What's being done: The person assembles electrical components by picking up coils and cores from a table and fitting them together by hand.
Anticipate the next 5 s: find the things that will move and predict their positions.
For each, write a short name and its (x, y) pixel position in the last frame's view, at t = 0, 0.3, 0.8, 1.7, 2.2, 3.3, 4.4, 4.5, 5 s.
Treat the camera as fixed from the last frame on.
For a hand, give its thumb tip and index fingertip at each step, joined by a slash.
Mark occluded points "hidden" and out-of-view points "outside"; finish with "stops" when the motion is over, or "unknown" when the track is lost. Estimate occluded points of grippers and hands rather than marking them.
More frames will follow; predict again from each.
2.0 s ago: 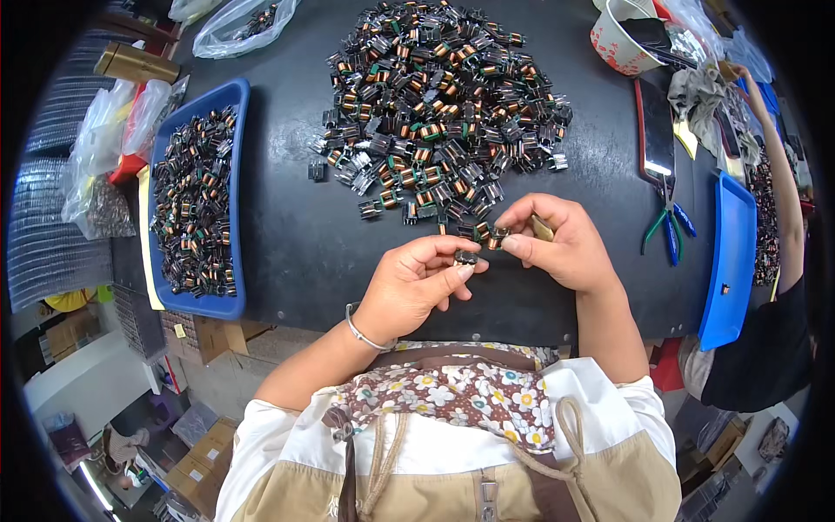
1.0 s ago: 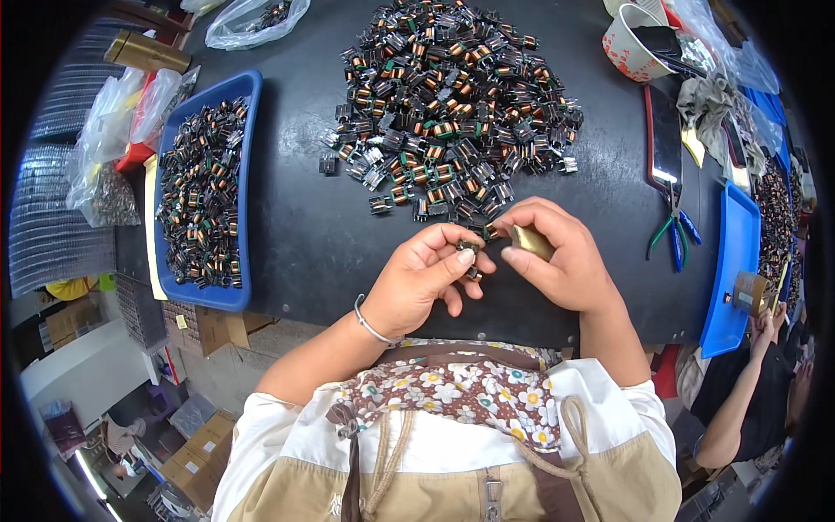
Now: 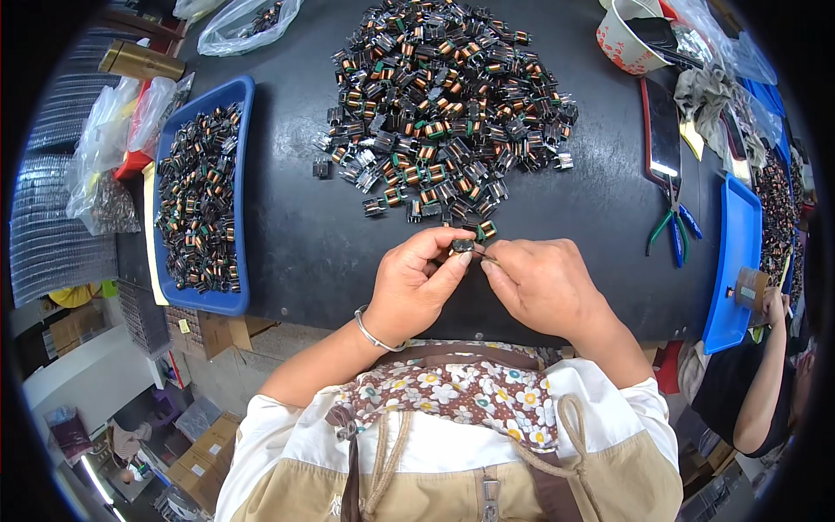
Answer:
small brass-handled blade tool: (492, 258) (492, 258) (493, 259) (505, 239) (541, 231) (528, 248) (525, 225) (510, 218) (516, 215)
black copper-wound coil: (462, 245) (464, 246) (466, 247) (465, 246) (491, 238) (469, 252) (449, 258) (447, 259) (438, 302)
black copper-wound coil: (485, 231) (485, 231) (485, 231) (485, 233) (510, 230) (495, 251) (485, 252) (485, 252) (475, 271)
left hand: (465, 256)/(470, 237) (466, 256)/(472, 238) (459, 257)/(466, 235) (454, 271)/(438, 252) (493, 253)/(496, 221) (485, 262)/(484, 243) (478, 257)/(481, 244) (476, 257)/(479, 245) (464, 264)/(474, 258)
right hand: (489, 270)/(493, 261) (490, 268)/(499, 264) (493, 268)/(504, 267) (496, 243)/(496, 228) (526, 242)/(535, 223) (501, 262)/(501, 244) (500, 227)/(491, 215) (493, 217)/(489, 205) (498, 218)/(510, 202)

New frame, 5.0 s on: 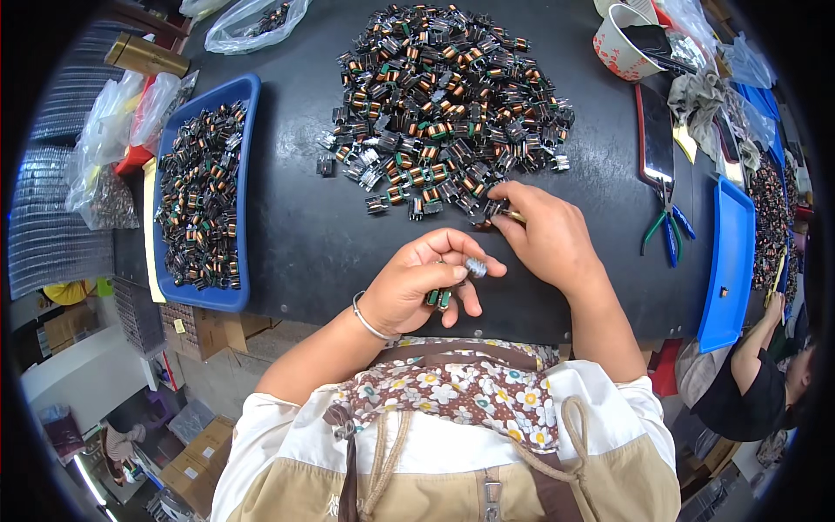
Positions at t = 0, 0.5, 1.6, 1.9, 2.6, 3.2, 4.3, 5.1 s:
small brass-handled blade tool: (514, 215) (526, 255) (523, 242) (523, 241) (528, 207) (520, 213) (528, 233) (566, 190)
black copper-wound coil: (475, 268) (459, 285) hidden hidden hidden hidden hidden hidden
black copper-wound coil: (496, 207) (487, 260) (470, 247) (468, 244) hidden hidden hidden hidden
handful of copper-wound coils: hidden hidden hidden hidden (463, 248) (452, 254) (445, 301) (357, 250)
black copper-wound coil: hidden hidden hidden hidden hidden (505, 203) (496, 239) (537, 193)
left hand: (464, 261)/(474, 256) (465, 251)/(479, 259) (469, 256)/(468, 241) (470, 254)/(470, 243) (472, 254)/(473, 249) (459, 258)/(460, 249) (453, 261)/(468, 275) (341, 209)/(369, 233)
right hand: (497, 218)/(508, 202) (503, 267)/(511, 256) (491, 258)/(491, 244) (487, 255)/(488, 242) (512, 209)/(512, 187) (508, 217)/(505, 195) (491, 254)/(492, 235) (542, 184)/(538, 169)

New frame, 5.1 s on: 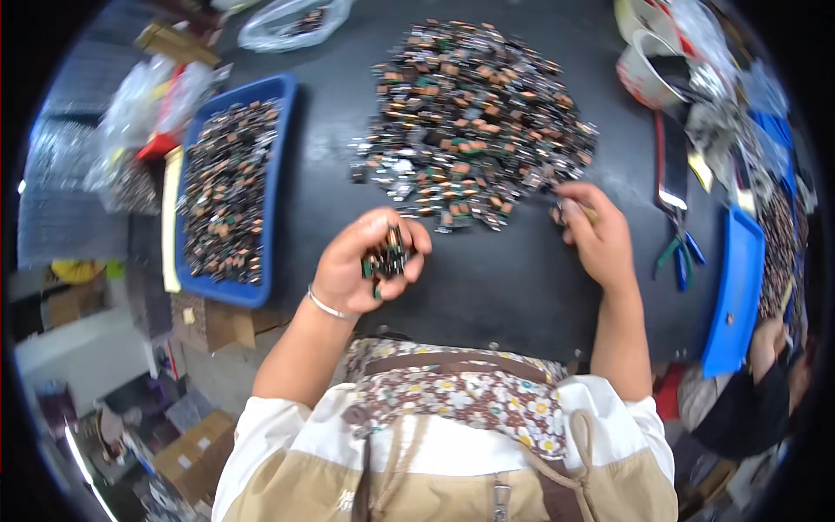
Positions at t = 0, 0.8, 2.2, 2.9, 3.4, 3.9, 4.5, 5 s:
small brass-handled blade tool: (586, 213) (563, 233) (550, 261) stops
black copper-wound coil: (558, 214) (524, 238) (504, 255) stops
left hand: (374, 215)/(399, 241) (350, 208)/(353, 179) (499, 258)/(509, 242) stops
right hand: (564, 205)/(561, 190) (530, 247)/(525, 225) (516, 272)/(525, 257) (516, 272)/(521, 261) stops

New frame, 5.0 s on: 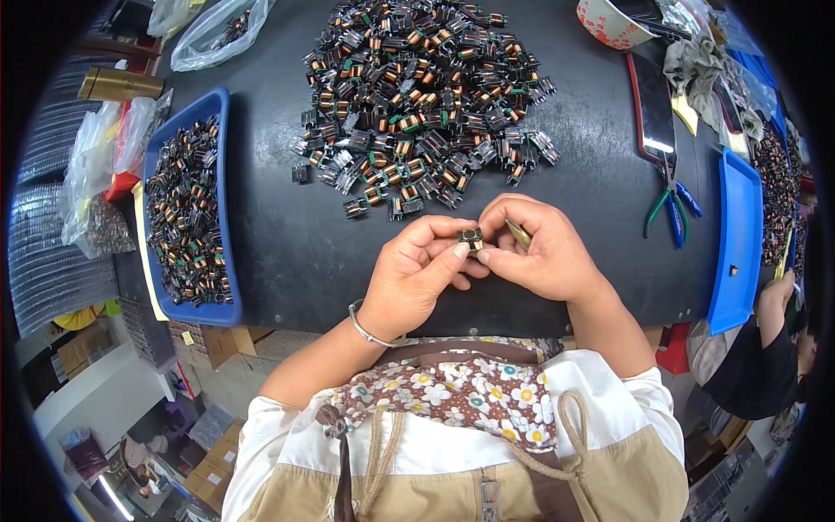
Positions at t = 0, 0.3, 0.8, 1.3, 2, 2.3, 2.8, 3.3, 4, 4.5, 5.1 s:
small brass-handled blade tool: (518, 235) (518, 235) (541, 217) (559, 196) (558, 188) (543, 210) (534, 229) (526, 202) (530, 232) (536, 217) (548, 187)
black copper-wound coil: (471, 239) (471, 239) (460, 237) (461, 246) (446, 252) (439, 260) hidden hidden hidden hidden hidden
black copper-wound coil: hidden hidden hidden (527, 192) (474, 245) (469, 247) (468, 241) (445, 252) (442, 252) (439, 254) hidden
black copper-wound coil: hidden hidden hidden hidden (534, 177) (518, 199) (497, 238) (479, 249) (470, 244) (456, 246) hidden
black copper-wound coil: hidden hidden hidden hidden hidden hidden hidden (496, 187) (490, 240) (480, 247) hidden
left hand: (460, 244)/(470, 225) (461, 245)/(470, 225) (454, 246)/(463, 228) (459, 256)/(466, 239) (470, 254)/(467, 242) (466, 254)/(462, 243) (469, 249)/(469, 232) (472, 255)/(470, 243) (472, 253)/(464, 236) (474, 261)/(468, 241) (443, 237)/(463, 257)
right hand: (484, 253)/(486, 239) (484, 252)/(485, 238) (513, 216)/(512, 207) (533, 199)/(532, 181) (533, 188)/(531, 169) (523, 213)/(523, 191) (504, 245)/(510, 229) (496, 197)/(499, 177) (497, 251)/(489, 227) (502, 224)/(495, 201) (517, 185)/(517, 172)

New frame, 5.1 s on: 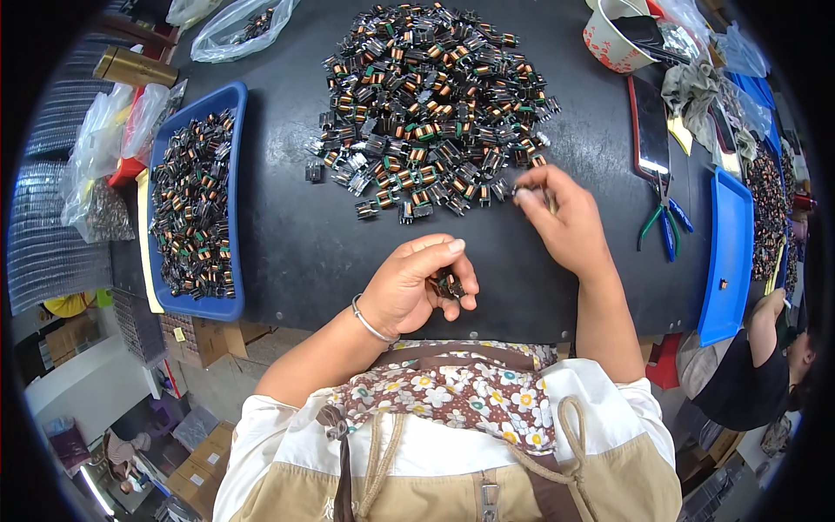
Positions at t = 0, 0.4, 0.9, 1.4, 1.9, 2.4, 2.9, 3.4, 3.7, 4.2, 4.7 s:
small brass-handled blade tool: (549, 200) (540, 223) (534, 214) (529, 232) (531, 210) (537, 228) (562, 182) (537, 236) (544, 223) (542, 187) (535, 230)
black copper-wound coil: (521, 194) (485, 244) (480, 251) (459, 251) (452, 251) hidden hidden hidden hidden hidden hidden
black copper-wound coil: (500, 189) (500, 189) (497, 209) (487, 251) (481, 254) hidden hidden hidden hidden hidden hidden
black copper-wound coil: hidden (482, 197) (482, 197) (482, 197) (494, 202) (494, 238) (481, 247) (473, 238) (462, 243) hidden hidden
black copper-wound coil: hidden (538, 163) (538, 163) (538, 163) (538, 163) (538, 163) (534, 167) (495, 240) (486, 247) (481, 254) hidden
black copper-wound coil: hidden hidden hidden hidden hidden hidden hidden hidden hidden (506, 174) (491, 238)
handful of copper-wound coils: (446, 283) (466, 275) (444, 262) (445, 260) (440, 262) (451, 282) (446, 257) (444, 254) (445, 255) (450, 256) (456, 273)
left hand: (451, 242)/(468, 261) (476, 243)/(488, 239) (474, 255)/(481, 246) (481, 260)/(479, 247) (475, 262)/(475, 249) (465, 248)/(474, 247) (477, 257)/(477, 246) (474, 247)/(472, 234) (480, 254)/(476, 240) (477, 264)/(475, 247) (473, 251)/(477, 241)
right hand: (520, 197)/(520, 185) (503, 222)/(495, 209) (504, 213)/(505, 202) (492, 233)/(495, 229) (502, 213)/(491, 191) (500, 236)/(485, 223) (534, 182)/(547, 167) (506, 246)/(489, 226) (512, 227)/(500, 210) (520, 181)/(517, 167) (497, 225)/(495, 226)

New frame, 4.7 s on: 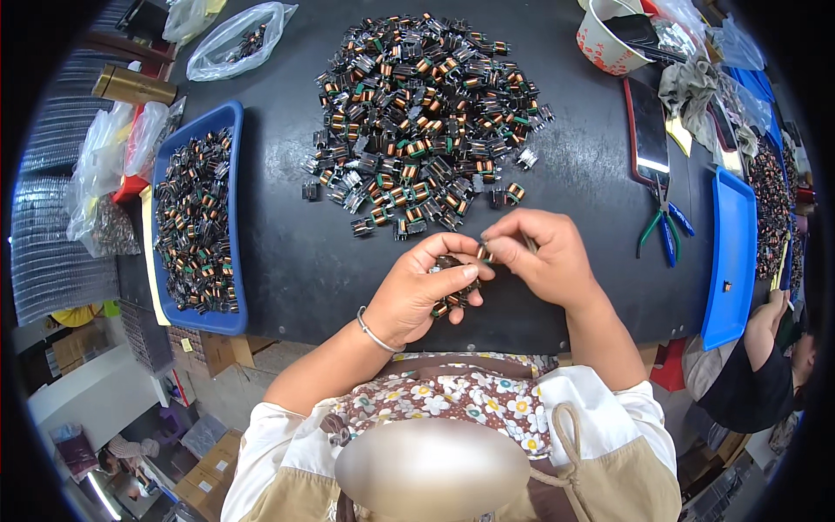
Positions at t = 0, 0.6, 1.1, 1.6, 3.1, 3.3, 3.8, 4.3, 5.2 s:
small brass-handled blade tool: (530, 243) (540, 215) (534, 236) (524, 246) (543, 212) (544, 219) (524, 240) (542, 191) (530, 238)
black copper-wound coil: (485, 252) (475, 257) (471, 266) hidden hidden hidden hidden hidden hidden
black copper-wound coil: (514, 193) (519, 219) (500, 237) (483, 253) hidden hidden hidden hidden hidden
handful of copper-wound coils: (451, 287) (445, 280) (449, 292) (451, 287) (145, 236) hidden hidden hidden hidden
black copper-wound coil: (496, 198) (496, 198) (496, 198) (496, 198) (507, 204) (502, 216) (475, 251) (361, 248) (454, 256)
black copper-wound coil: (527, 158) (527, 158) (527, 158) (527, 158) (527, 158) (527, 158) (527, 158) (525, 179) (484, 250)
left hand: (468, 266)/(472, 255) (467, 268)/(467, 255) (462, 275)/(475, 258) (463, 259)/(473, 251) (129, 222)/(131, 209) (129, 196)/(128, 183) (469, 260)/(472, 227) (373, 254)/(373, 238) (473, 264)/(471, 241)
right hand: (491, 239)/(489, 239) (516, 226)/(526, 204) (499, 248)/(495, 226) (489, 260)/(482, 242) (515, 211)/(505, 184) (507, 222)/(504, 201) (490, 243)/(486, 236) (524, 189)/(523, 166) (493, 242)/(486, 238)

